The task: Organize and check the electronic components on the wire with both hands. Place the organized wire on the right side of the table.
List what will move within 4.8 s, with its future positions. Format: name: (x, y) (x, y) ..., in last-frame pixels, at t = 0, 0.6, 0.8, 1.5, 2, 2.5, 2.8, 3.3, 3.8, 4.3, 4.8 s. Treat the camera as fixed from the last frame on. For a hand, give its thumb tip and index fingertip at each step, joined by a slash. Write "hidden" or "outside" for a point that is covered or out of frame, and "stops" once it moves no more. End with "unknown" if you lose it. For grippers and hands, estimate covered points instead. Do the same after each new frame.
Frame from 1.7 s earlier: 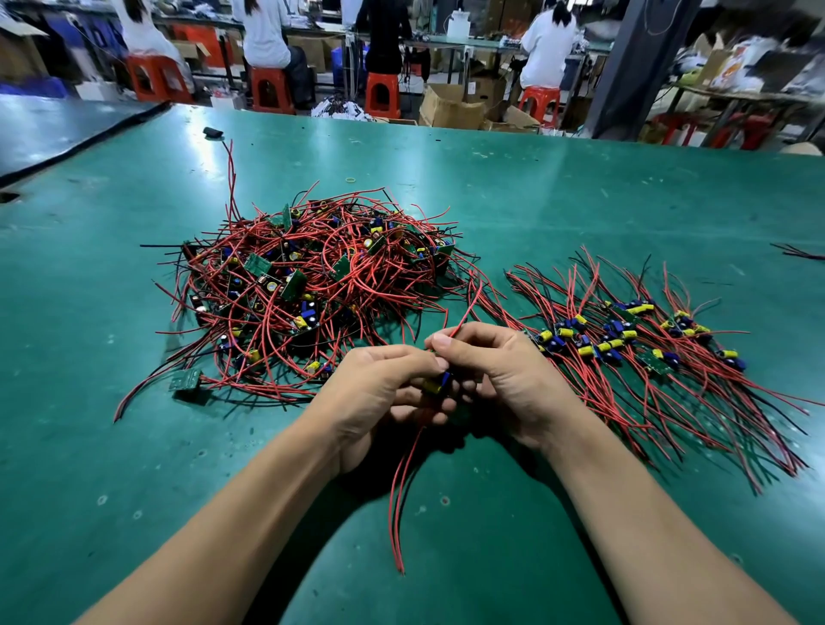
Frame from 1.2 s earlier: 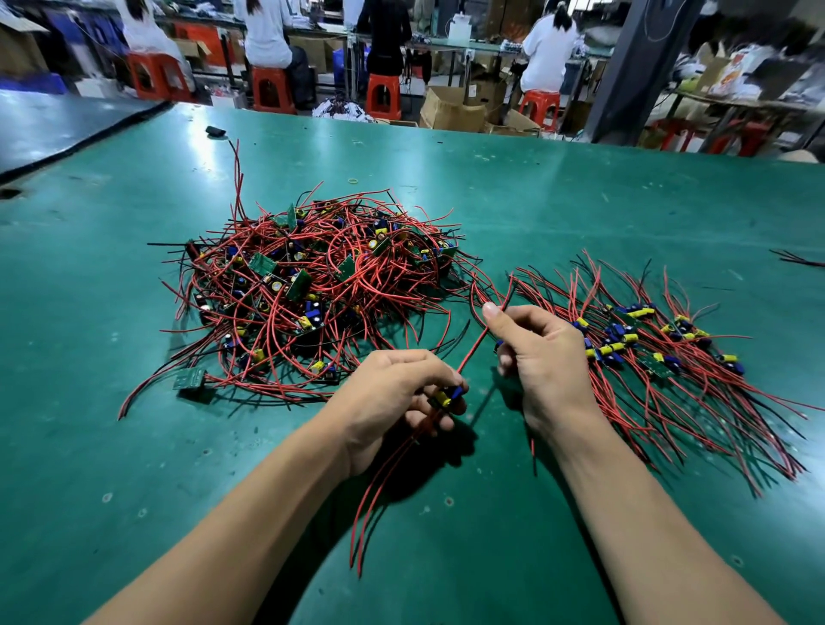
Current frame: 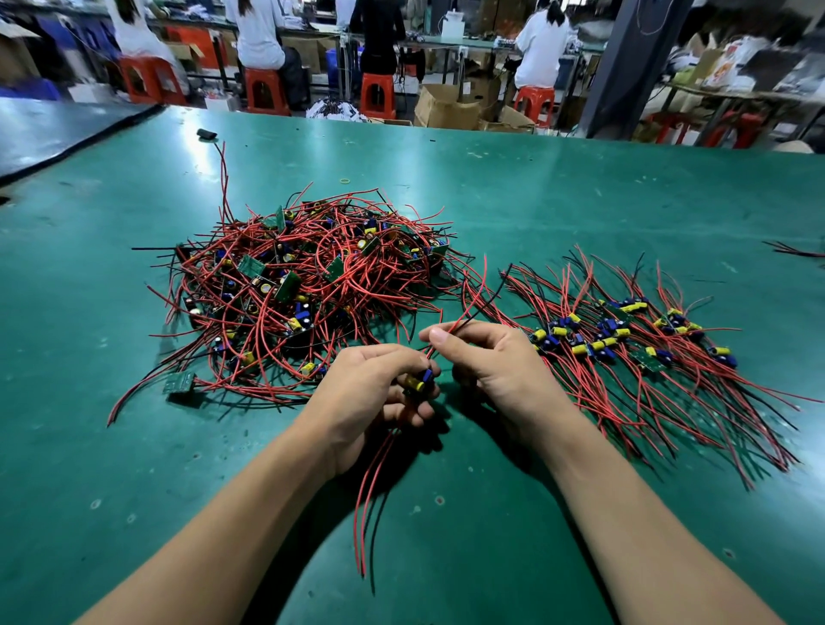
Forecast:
red wire with small circuit board: (418, 383) (425, 389) (424, 391) (423, 387) (455, 362) hidden hidden hidden hidden hidden hidden
red wire with small circuit board: hidden hidden hidden hidden hidden hidden (380, 366) (380, 354) (480, 328) (447, 340) (446, 367)
left hand: (426, 367)/(442, 375) (432, 375)/(447, 385) (435, 377)/(445, 387) (430, 364)/(440, 377) (414, 311)/(458, 339) (389, 353)/(398, 329) (395, 360)/(397, 335) (407, 349)/(396, 319) (429, 365)/(436, 347) (425, 334)/(451, 332) (449, 388)/(450, 369)
right hand: (432, 333)/(424, 342) (502, 292)/(508, 312) (508, 292)/(502, 308) (509, 290)/(510, 305) (434, 327)/(450, 319) (493, 311)/(503, 300) (444, 350)/(446, 344) (445, 350)/(444, 347) (480, 303)/(462, 296) (445, 315)/(439, 319) (444, 322)/(440, 334)

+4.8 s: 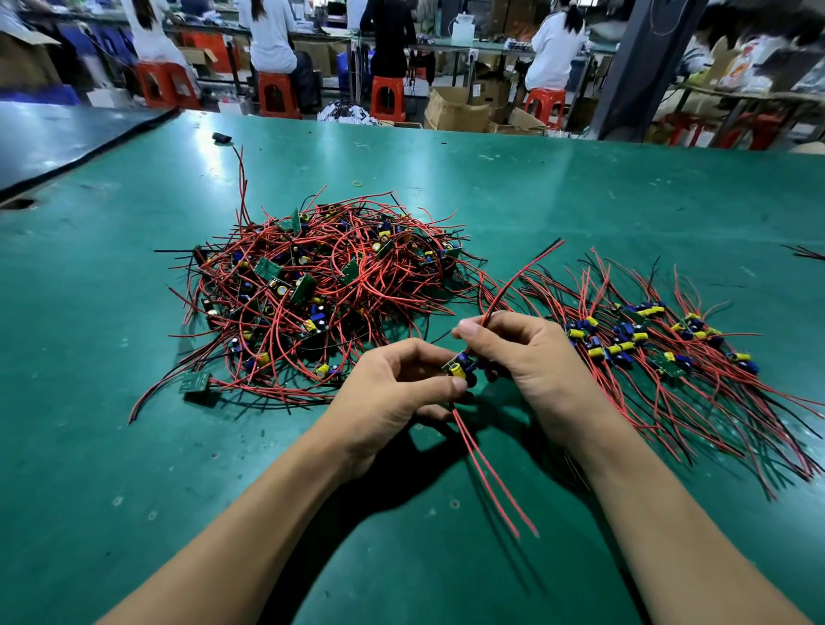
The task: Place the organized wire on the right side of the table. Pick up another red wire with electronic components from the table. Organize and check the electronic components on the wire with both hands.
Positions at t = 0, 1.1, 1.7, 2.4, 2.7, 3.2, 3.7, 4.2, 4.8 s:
red wire with small circuit board: (460, 369) (455, 393) (439, 382) (443, 395) (443, 397) (439, 389) (447, 397) (427, 366) (455, 313)
left hand: (463, 390)/(464, 371) (457, 380)/(472, 386) (447, 364)/(460, 376) (452, 380)/(465, 393) (452, 380)/(463, 393) (446, 369)/(459, 380) (457, 375)/(464, 389) (445, 327)/(444, 334) (441, 321)/(461, 322)
right hand: (459, 324)/(454, 337) (445, 344)/(454, 361) (444, 335)/(449, 356) (516, 287)/(504, 311) (528, 284)/(522, 304) (444, 342)/(447, 363) (526, 294)/(517, 306) (444, 359)/(426, 326) (446, 327)/(460, 306)

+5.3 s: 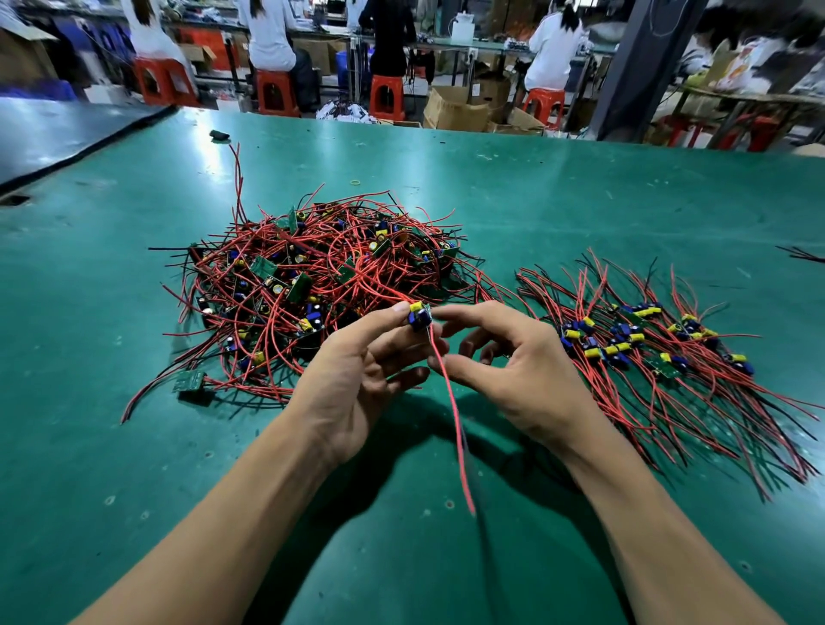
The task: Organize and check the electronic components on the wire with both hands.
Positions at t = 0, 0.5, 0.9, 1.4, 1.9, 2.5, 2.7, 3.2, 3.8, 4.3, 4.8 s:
red wire with small circuit board: (419, 316) (442, 376) (445, 371) (436, 385) (443, 393) (442, 399) (442, 400) (443, 403) (437, 389) (447, 404) (447, 385)
left hand: (413, 309)/(433, 318) (440, 358)/(450, 363) (441, 364)/(449, 362) (435, 365)/(448, 381) (443, 374)/(454, 381) (450, 380)/(460, 390) (450, 381)/(457, 392) (454, 384)/(460, 396) (442, 365)/(458, 377) (456, 384)/(465, 400) (448, 347)/(463, 366)
right hand: (435, 361)/(432, 311) (440, 339)/(430, 340) (447, 335)/(446, 337) (434, 347)/(430, 349) (436, 353)/(422, 356) (493, 308)/(477, 322) (514, 296)/(495, 308) (525, 289)/(518, 316) (438, 342)/(429, 360) (498, 306)/(488, 320) (514, 292)/(503, 310)

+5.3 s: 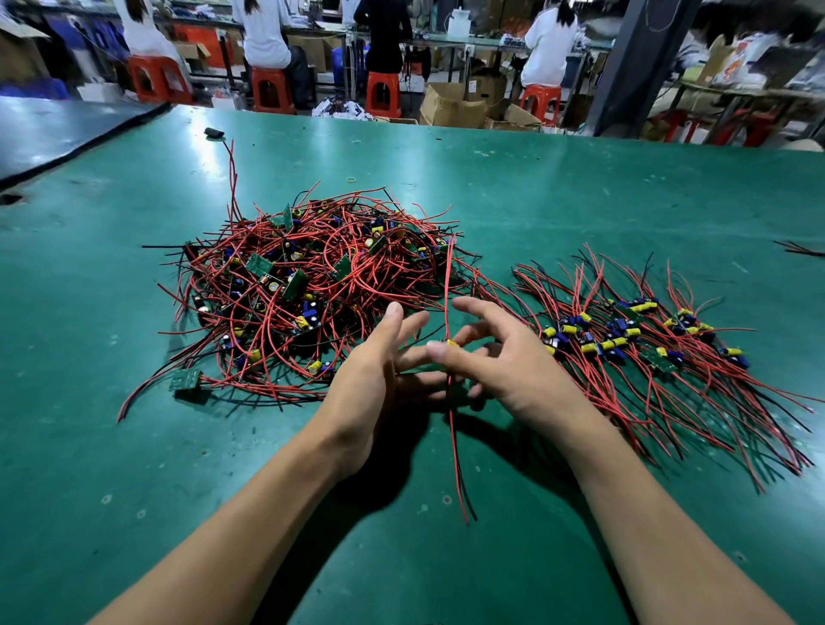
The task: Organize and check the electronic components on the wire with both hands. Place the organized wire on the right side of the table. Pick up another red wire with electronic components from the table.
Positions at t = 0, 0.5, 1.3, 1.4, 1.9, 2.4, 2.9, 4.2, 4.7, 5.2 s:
red wire with small circuit board: (451, 354) (514, 320) (530, 322) stops
red wire with small circuit board: hidden hidden hidden (399, 356) (427, 354) (482, 331) (458, 363) (439, 383) (435, 387) (429, 382)
left hand: (398, 304)/(435, 313) (422, 352)/(426, 348) (405, 348)/(408, 334) (418, 344)/(417, 327) (443, 351)/(444, 338) (437, 328)/(458, 352) (469, 380)/(464, 363) (440, 361)/(455, 377) (440, 365)/(452, 380) (437, 362)/(448, 374)
right hand: (432, 346)/(445, 305) (507, 310)/(517, 291) (452, 370)/(460, 354) (438, 388)/(442, 362) (465, 318)/(451, 325) (526, 268)/(515, 300) (443, 340)/(435, 337) (449, 322)/(443, 338) (507, 289)/(495, 305) (508, 276)/(473, 298)

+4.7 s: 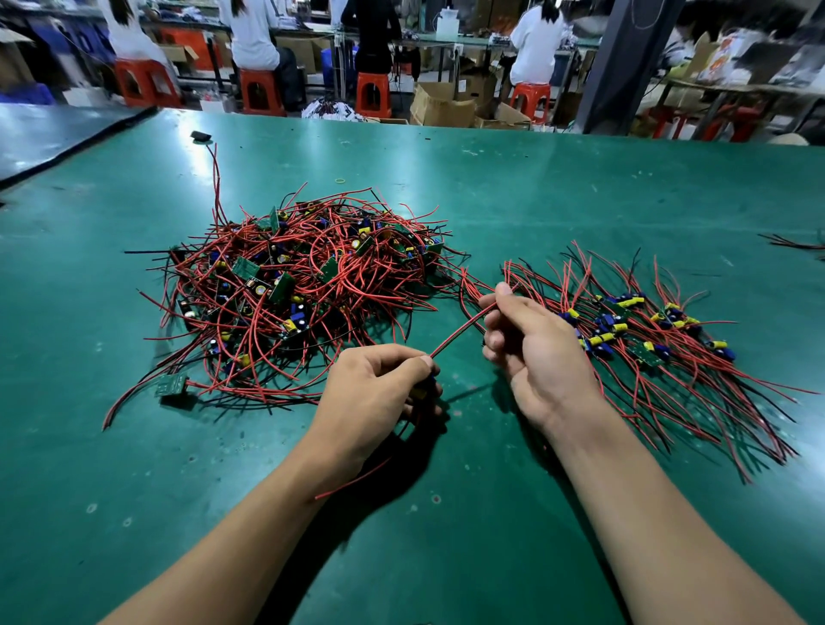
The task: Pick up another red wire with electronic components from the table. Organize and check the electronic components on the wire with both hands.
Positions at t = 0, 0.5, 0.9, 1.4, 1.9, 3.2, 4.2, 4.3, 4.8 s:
red wire with small circuit board: (423, 387) (416, 382) (418, 387) (422, 389) (418, 387) (420, 353) (416, 349) (425, 376) (425, 381)
left hand: (427, 365)/(439, 379) (424, 361)/(435, 374) (421, 361)/(435, 378) (429, 362)/(440, 378) (425, 362)/(436, 380) (409, 314)/(416, 334) (414, 328)/(414, 338) (431, 345)/(427, 357) (433, 359)/(443, 367)
right hand: (492, 287)/(481, 303) (492, 274)/(459, 297) (430, 331)/(428, 334) (469, 295)/(484, 318) (490, 292)/(508, 311) (430, 342)/(419, 331) (441, 323)/(425, 312) (430, 330)/(411, 324) (425, 329)/(427, 349)

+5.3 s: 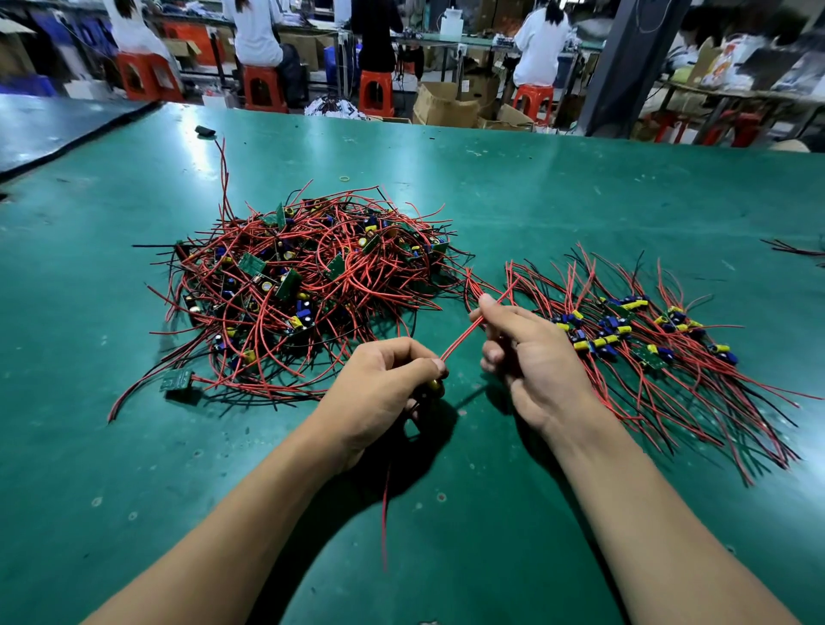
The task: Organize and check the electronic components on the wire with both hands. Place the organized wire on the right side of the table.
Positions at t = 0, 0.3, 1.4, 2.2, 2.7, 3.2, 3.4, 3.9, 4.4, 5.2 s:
red wire with small circuit board: (429, 387) (435, 390) (434, 391) (427, 377) (432, 346) (512, 336) hidden hidden hidden hidden
left hand: (443, 366)/(446, 378) (446, 371)/(448, 383) (447, 370)/(453, 385) (432, 351)/(437, 368) (374, 289)/(428, 307) (393, 318)/(397, 326) (363, 314)/(347, 290) (364, 316)/(343, 293) (382, 305)/(380, 282) (479, 395)/(475, 402)
right hand: (478, 298)/(475, 314) (512, 285)/(516, 305) (472, 301)/(469, 322) (524, 270)/(511, 291) (430, 331)/(447, 329) (505, 304)/(521, 290) (435, 345)/(436, 340) (451, 340)/(452, 341) (447, 337)/(448, 343) (457, 304)/(447, 322)

